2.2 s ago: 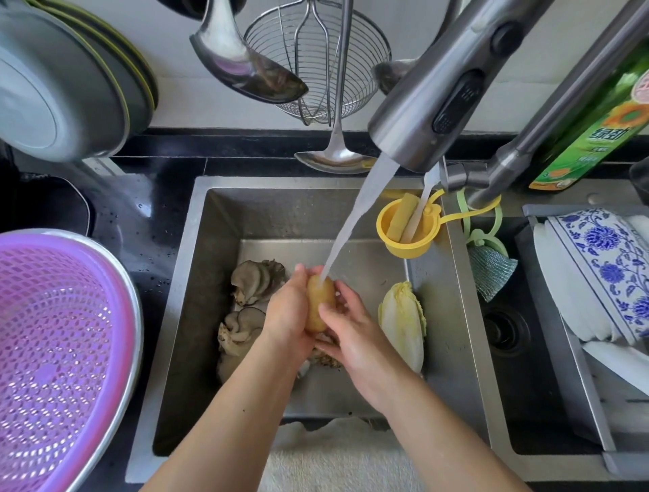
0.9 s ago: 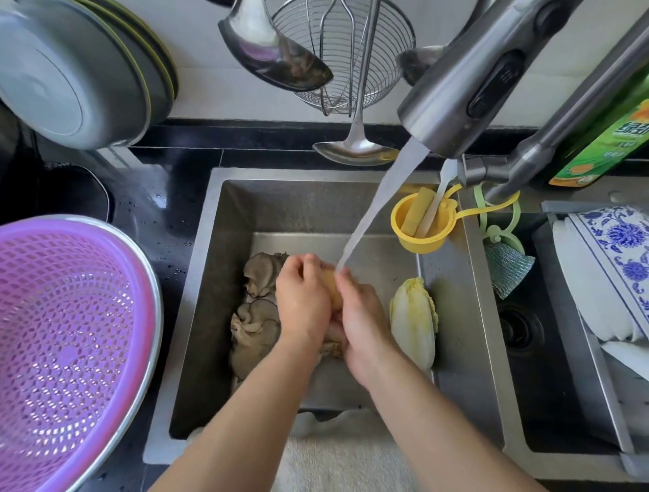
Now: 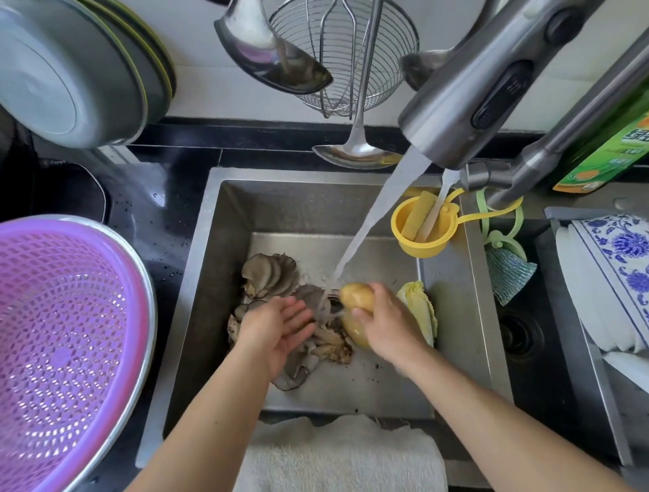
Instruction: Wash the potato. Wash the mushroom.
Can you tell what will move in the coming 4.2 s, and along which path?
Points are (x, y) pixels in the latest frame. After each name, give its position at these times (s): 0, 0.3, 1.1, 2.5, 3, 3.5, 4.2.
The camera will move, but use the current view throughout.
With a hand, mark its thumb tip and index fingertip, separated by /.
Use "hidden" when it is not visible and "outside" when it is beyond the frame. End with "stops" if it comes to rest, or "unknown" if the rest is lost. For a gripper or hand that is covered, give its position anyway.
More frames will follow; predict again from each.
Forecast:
small yellow potato: (358, 298) (363, 281) (359, 293) stops
oyster mushroom cluster with a brown root: (312, 333) (312, 333) (273, 337) (231, 290) (255, 293) (226, 299) (204, 302)
round-capped oyster mushroom: hidden hidden hidden hidden (351, 267) (346, 262) (325, 338)
left hand: (282, 303)/(295, 304) (278, 330)/(285, 329) (261, 352)/(270, 350) (298, 293)/(323, 294) (317, 301)/(330, 300) (284, 292)/(305, 289) (274, 296)/(289, 293)
right hand: (356, 306)/(367, 286) (364, 290)/(376, 275) (314, 334)/(321, 318) (343, 279)/(316, 295) (325, 283)/(326, 300) (325, 275)/(316, 280) (337, 360)/(336, 368)

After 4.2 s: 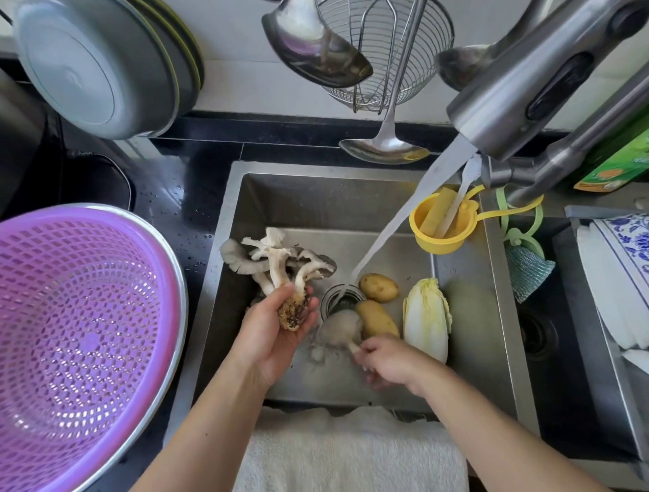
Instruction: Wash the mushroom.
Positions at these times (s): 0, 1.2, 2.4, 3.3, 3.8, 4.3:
oyster mushroom cluster with a brown root: (283, 276) (301, 282) (279, 290) (289, 289) (296, 289) (303, 287)
round-capped oyster mushroom: (342, 331) (375, 270) (368, 258) (367, 247) (384, 233) (361, 241)
left hand: (296, 287)/(310, 286) (332, 313)/(338, 293) (306, 312)/(318, 300) (311, 309)/(325, 301) (316, 312)/(329, 303) (324, 310)/(336, 301)
right hand: (354, 353)/(353, 360) (323, 277)/(330, 278) (328, 270)/(319, 264) (361, 277)/(357, 269) (380, 251)/(386, 253) (378, 272)/(375, 276)

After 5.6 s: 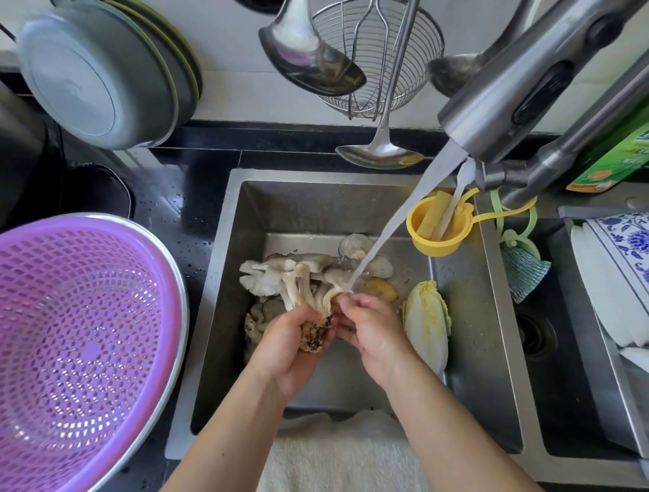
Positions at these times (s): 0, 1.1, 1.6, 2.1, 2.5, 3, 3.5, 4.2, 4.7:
oyster mushroom cluster with a brown root: (303, 293) (290, 288) (315, 288) (323, 289) (314, 280) (305, 278) (302, 282) (318, 287) (315, 288)
left hand: (324, 318)/(339, 303) (313, 315)/(321, 298) (341, 325)/(356, 303) (348, 299)/(354, 295) (338, 295)/(344, 291) (326, 289)/(341, 292) (323, 301)/(326, 296) (337, 312)/(338, 302) (330, 312)/(339, 306)
right hand: (340, 300)/(330, 299) (374, 274)/(376, 284) (328, 281)/(326, 286) (341, 285)/(338, 279) (335, 282)/(335, 286) (347, 282)/(344, 282) (354, 318)/(358, 299) (331, 286)/(320, 287) (339, 283)/(325, 290)

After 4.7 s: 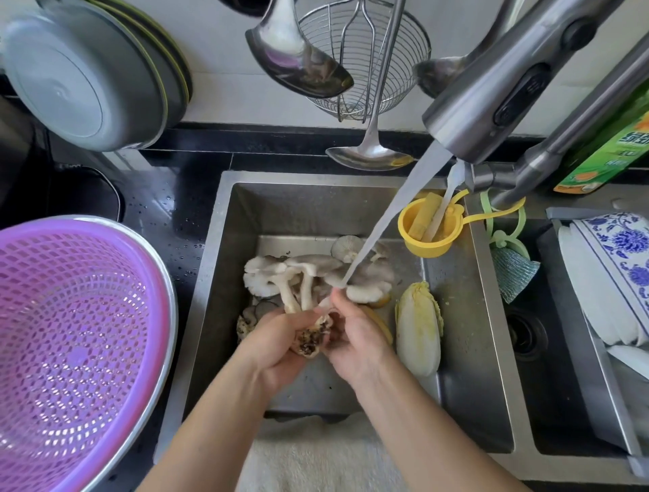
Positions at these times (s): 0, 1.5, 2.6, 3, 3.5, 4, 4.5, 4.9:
oyster mushroom cluster with a brown root: (307, 290) (273, 299) (269, 293) (270, 298) (280, 289) (284, 281) (268, 295) (277, 287)
large oyster mushroom: hidden (355, 282) (337, 262) (334, 290) (333, 301) (322, 316) (336, 301) (337, 307)
left hand: (322, 314)/(331, 308) (299, 324)/(304, 308) (296, 313)/(301, 303) (303, 316)/(311, 300) (319, 300)/(314, 298) (318, 307)/(308, 296) (304, 311)/(304, 304) (310, 302)/(315, 298)
right hand: (331, 285)/(317, 292) (347, 275)/(334, 284) (330, 271)/(318, 281) (334, 332)/(327, 325) (345, 298)/(344, 294) (304, 324)/(309, 291) (339, 287)/(325, 294) (329, 292)/(325, 307)

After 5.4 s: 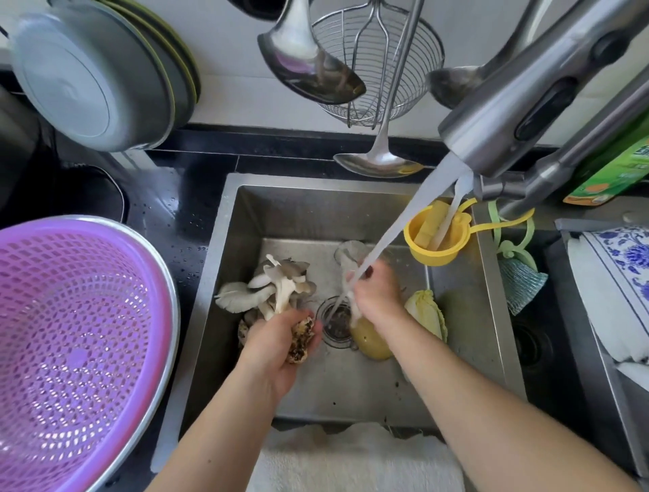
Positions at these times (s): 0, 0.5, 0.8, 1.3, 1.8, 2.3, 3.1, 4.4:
oyster mushroom cluster with a brown root: (276, 299) (279, 297) (308, 293) (305, 320) (268, 309) (273, 304) (260, 302) (277, 300)
large oyster mushroom: (355, 284) (371, 259) (373, 276) stops
small pale oyster mushroom piece: hidden hidden hidden hidden (315, 312) (329, 305) (317, 301) (367, 252)
left hand: (312, 316)/(311, 313) (314, 309)/(305, 300) (335, 316)/(311, 298) (322, 342)/(327, 328) (301, 329)/(310, 321) (311, 324)/(308, 317) (292, 329)/(297, 320) (308, 318)/(307, 314)
right hand: (351, 272)/(351, 268) (361, 282)/(361, 265) (315, 303)/(314, 304) (315, 319)/(317, 316) (313, 335)/(314, 320) (327, 326)/(323, 305) (314, 310)/(303, 307) (380, 264)/(377, 254)

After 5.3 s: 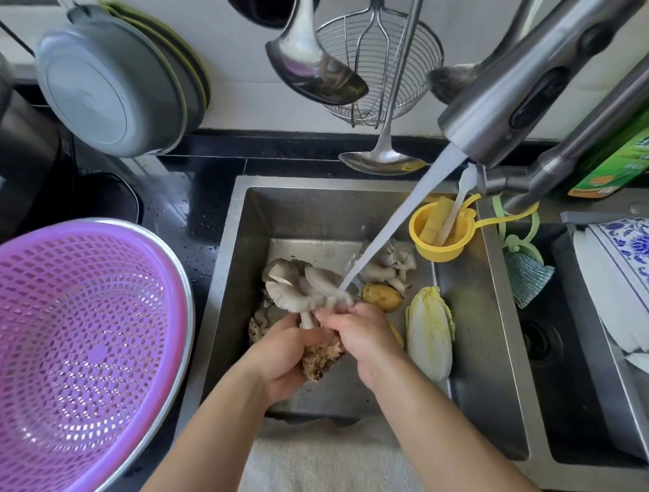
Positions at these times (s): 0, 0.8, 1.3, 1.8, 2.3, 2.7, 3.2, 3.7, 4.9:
oyster mushroom cluster with a brown root: (309, 308) (316, 319) (301, 318) (277, 318) (270, 315) (272, 320) (281, 323) (281, 328) (284, 308)
fan-shaped oyster mushroom: hidden hidden (362, 305) (327, 266) (326, 284) (328, 296) (330, 299) (327, 332) hidden
left hand: (335, 338)/(343, 317) (329, 346)/(338, 344) (320, 343)/(317, 331) (302, 318)/(316, 316) (299, 317)/(310, 313) (300, 316)/(314, 314) (312, 311)/(329, 317) (317, 327)/(307, 325) (322, 314)/(309, 308)
right hand: (317, 308)/(319, 311) (326, 322)/(332, 324) (353, 314)/(353, 314) (323, 286)/(309, 284) (336, 294)/(323, 308) (338, 306)/(329, 326) (323, 322)/(326, 303) (323, 323)/(307, 331) (315, 278)/(311, 289)

